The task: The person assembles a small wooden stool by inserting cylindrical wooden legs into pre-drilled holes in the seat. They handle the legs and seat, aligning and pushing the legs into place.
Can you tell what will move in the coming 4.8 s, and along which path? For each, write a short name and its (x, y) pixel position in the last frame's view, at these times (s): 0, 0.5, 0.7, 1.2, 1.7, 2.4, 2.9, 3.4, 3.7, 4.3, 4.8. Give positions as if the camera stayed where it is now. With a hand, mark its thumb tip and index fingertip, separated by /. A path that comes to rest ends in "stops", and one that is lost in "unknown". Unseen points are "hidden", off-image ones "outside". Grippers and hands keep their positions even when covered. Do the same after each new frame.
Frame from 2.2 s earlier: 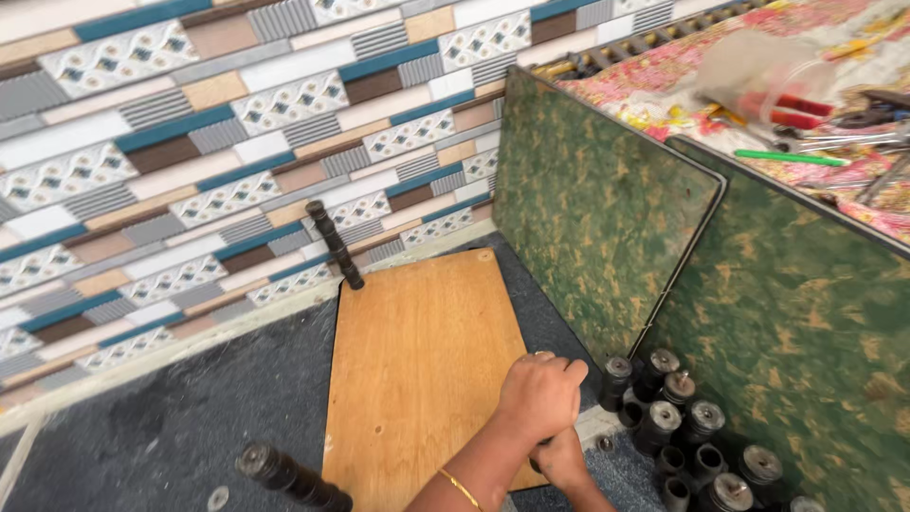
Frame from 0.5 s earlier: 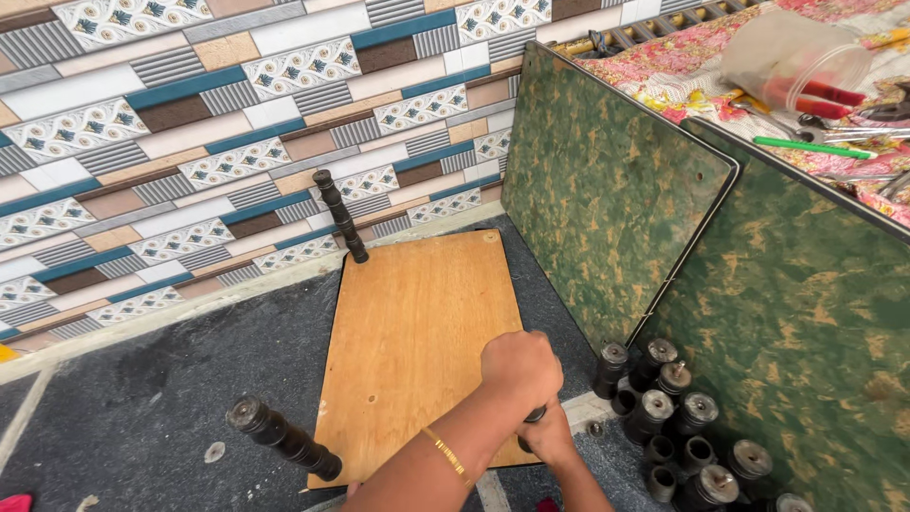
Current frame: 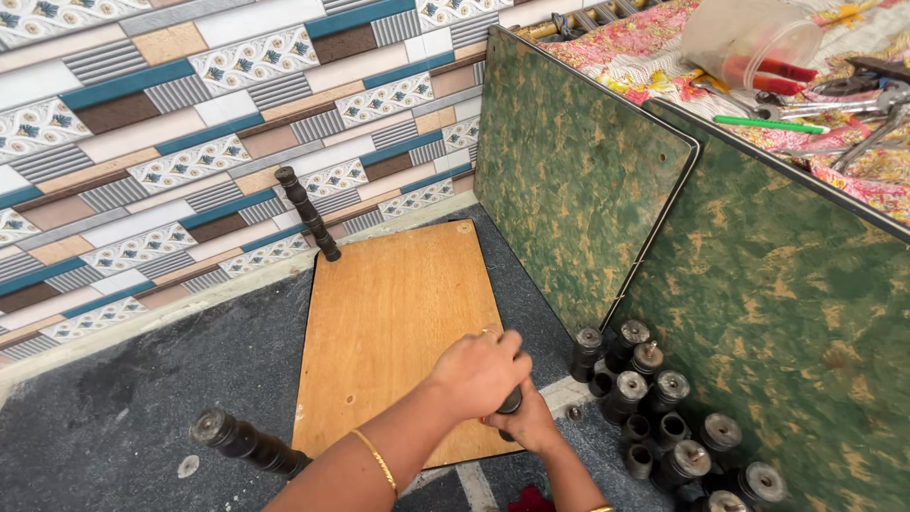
long black leg segment: (509, 400) (494, 392) (492, 384) (513, 395) (507, 393) (501, 386) (502, 335) (497, 361) (502, 357) (508, 341) (530, 354)
left hand: (508, 386)/(510, 363) (492, 379)/(503, 367) (511, 372)/(493, 349) (516, 380)/(506, 368) (507, 378)/(518, 364) (486, 379)/(500, 360) (492, 332)/(458, 331) (469, 397)/(461, 377) (475, 400)/(462, 366) (507, 378)/(502, 341) (542, 420)/(541, 362)
right hand: (480, 417)/(502, 369) (497, 432)/(500, 396) (496, 429)/(503, 394) (500, 434)/(506, 394) (499, 428)/(505, 394) (499, 430)/(503, 393) (498, 426)/(502, 373) (525, 368)/(536, 329) (529, 357)/(539, 323) (518, 372)/(528, 325) (510, 362)/(527, 337)

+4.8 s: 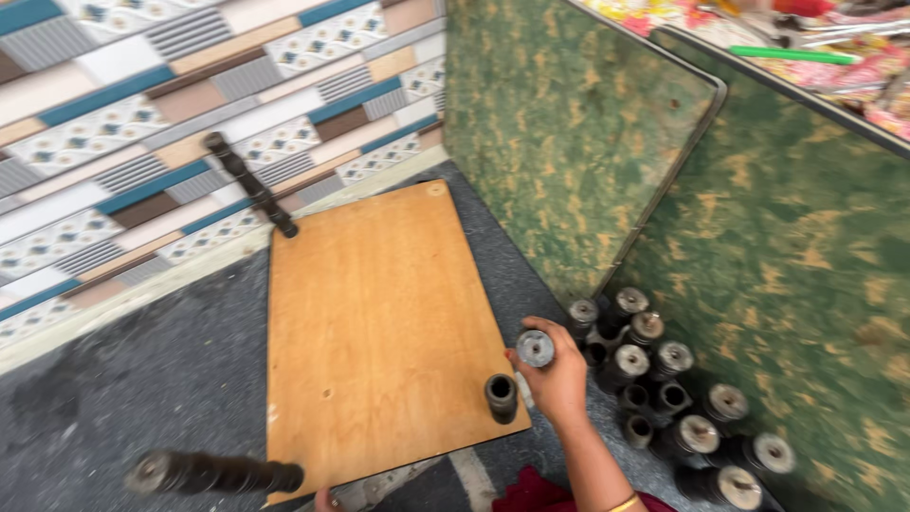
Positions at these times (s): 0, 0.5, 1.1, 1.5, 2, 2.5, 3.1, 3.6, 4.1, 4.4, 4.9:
long black leg segment: (535, 350) (530, 345) (547, 332) (543, 318) (550, 315) stops
left hand: (557, 436)/(553, 366) (480, 485)/(481, 428) (407, 451)/(400, 430) (419, 430)/(412, 408) (423, 432)/(416, 415) (424, 431)/(419, 414) (427, 444)/(421, 418) (425, 463)/(416, 424) stops
right hand: (508, 353)/(527, 324) (502, 357)/(525, 326) (531, 334)/(562, 308) (528, 329)/(548, 294) (531, 323)/(548, 292) (538, 323)/(553, 291) (534, 308)/(539, 284) (457, 387)/(481, 369) (474, 400)/(500, 385) (478, 406)/(502, 388) (484, 412)/(493, 382)

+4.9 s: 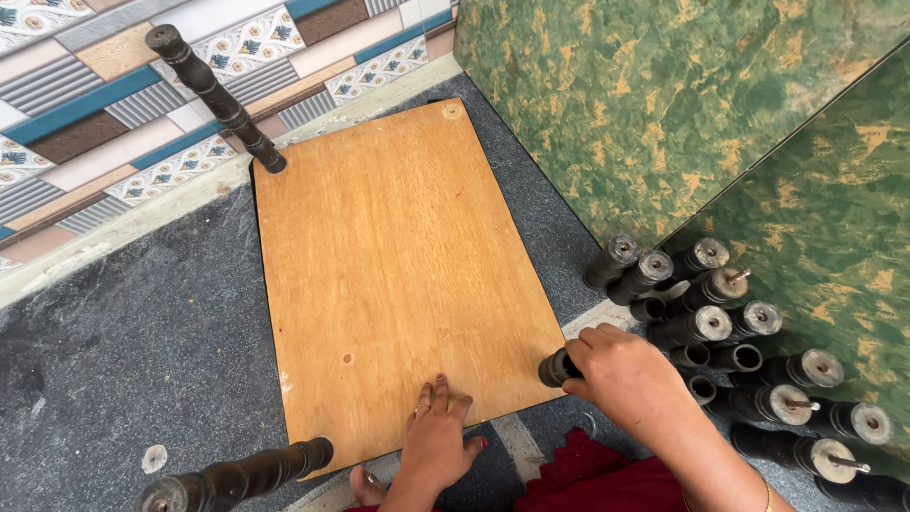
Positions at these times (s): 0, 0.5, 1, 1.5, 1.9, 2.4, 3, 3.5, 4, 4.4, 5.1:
short black hollow leg segment: (567, 364) (566, 364) (563, 359) (564, 366) (569, 381) (560, 372) hidden hidden (577, 372) stops
left hand: (482, 448)/(466, 401) (479, 440)/(460, 394) (590, 365)/(577, 348) (588, 373)/(580, 359) (594, 385)/(583, 358) (590, 370)/(581, 353) (600, 382)/(592, 357) (610, 389)/(604, 362) (598, 375)/(584, 343) stops
right hand: (568, 394)/(576, 358) (564, 394)/(567, 344) (561, 389)/(580, 347) (577, 396)/(580, 355) (590, 411)/(560, 374) (583, 384)/(587, 367) (601, 426)/(581, 363) (607, 435)/(594, 367) (599, 386)/(577, 356) (593, 394)/(568, 360) (598, 397)/(567, 352)

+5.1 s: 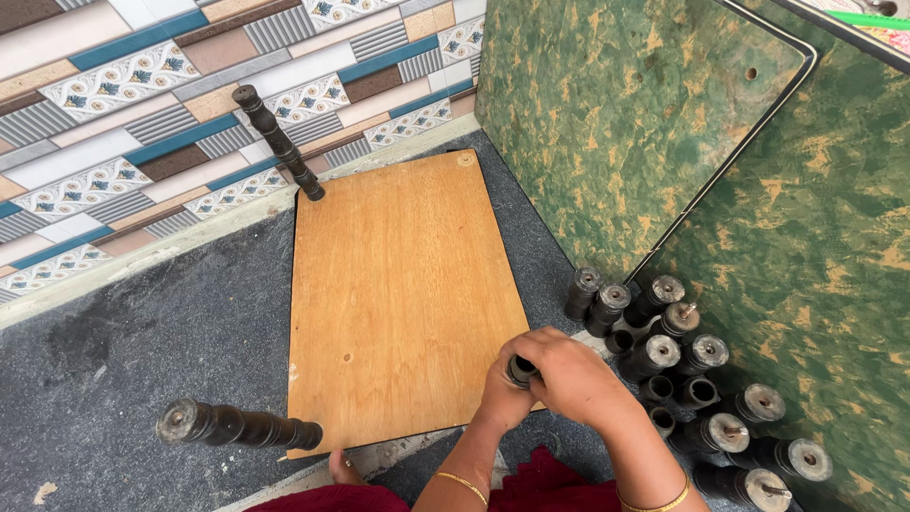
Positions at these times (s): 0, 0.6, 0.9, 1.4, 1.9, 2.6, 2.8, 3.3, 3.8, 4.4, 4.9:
short black hollow leg segment: (520, 368) (571, 334) (588, 343) (568, 334) (564, 327) stops
left hand: (551, 382)/(545, 357) (549, 386)/(541, 366) (549, 385)/(541, 369) (548, 385)/(542, 367) (549, 386)/(541, 366) (548, 387)/(542, 368) (549, 387)/(541, 367) (550, 385)/(542, 364) (555, 373)/(542, 349) (317, 396)/(254, 361) (147, 384)/(212, 361)
right hand: (528, 387)/(506, 347) (572, 355)/(560, 320) (580, 353)/(584, 323) (560, 351)/(565, 326) (562, 342)/(562, 320) (581, 366)/(590, 357) (590, 360)/(592, 354) (581, 338)/(588, 332) (504, 351)/(499, 330) (513, 348)/(509, 325) (515, 345)/(515, 315)

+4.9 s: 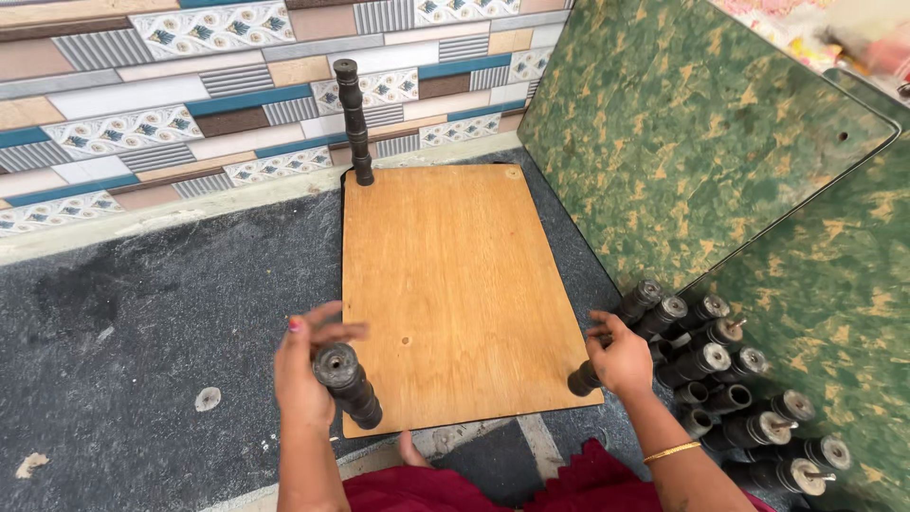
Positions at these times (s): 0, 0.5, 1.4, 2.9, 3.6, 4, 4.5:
short black hollow leg segment: (620, 327) (620, 327) (620, 327) (620, 327) (620, 327) (575, 426) (632, 388)
wooden seat board: (454, 289) (454, 289) (450, 267) (459, 270) (464, 263) (463, 271) (457, 269)
black turned stool leg: (347, 385) (350, 372) (365, 366) (365, 360) (383, 359) (391, 364) (396, 366)
left hand: (294, 319)/(338, 310) (294, 313)/(347, 325) (335, 323)/(365, 326) (392, 337)/(376, 326) (410, 333)/(395, 326) (419, 336)/(404, 329) (425, 341)/(408, 332)
right hand: (594, 339)/(593, 313) (596, 321)/(599, 308) (634, 315)/(635, 303) (603, 380)/(621, 349) (618, 372)/(628, 343) (569, 451)/(577, 413) (618, 390)/(633, 379)

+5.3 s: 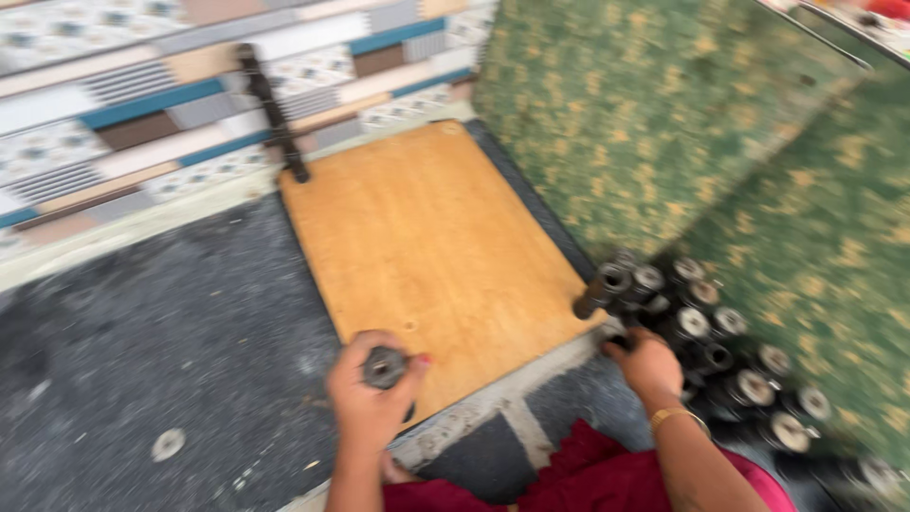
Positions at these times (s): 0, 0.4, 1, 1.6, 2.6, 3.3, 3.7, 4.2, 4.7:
black turned stool leg: (387, 374) (383, 372) (377, 375) (375, 368) (364, 354) (375, 387) (380, 390) (382, 396) (378, 410)
left hand: (423, 357)/(398, 348) (418, 401)/(400, 337) (410, 409)/(408, 357) (409, 378)/(407, 361) (403, 364)/(380, 344) (410, 372)/(392, 371) (419, 380)/(397, 368) (418, 418)/(403, 372) (410, 438)/(406, 383)
right hand: (607, 346)/(632, 330) (567, 329)/(575, 314) (332, 414)/(358, 354) (345, 369)/(383, 365) (353, 362)/(387, 354) (337, 375)/(377, 367) (341, 394)/(374, 369) (342, 402)/(369, 374) (359, 446)/(345, 396)

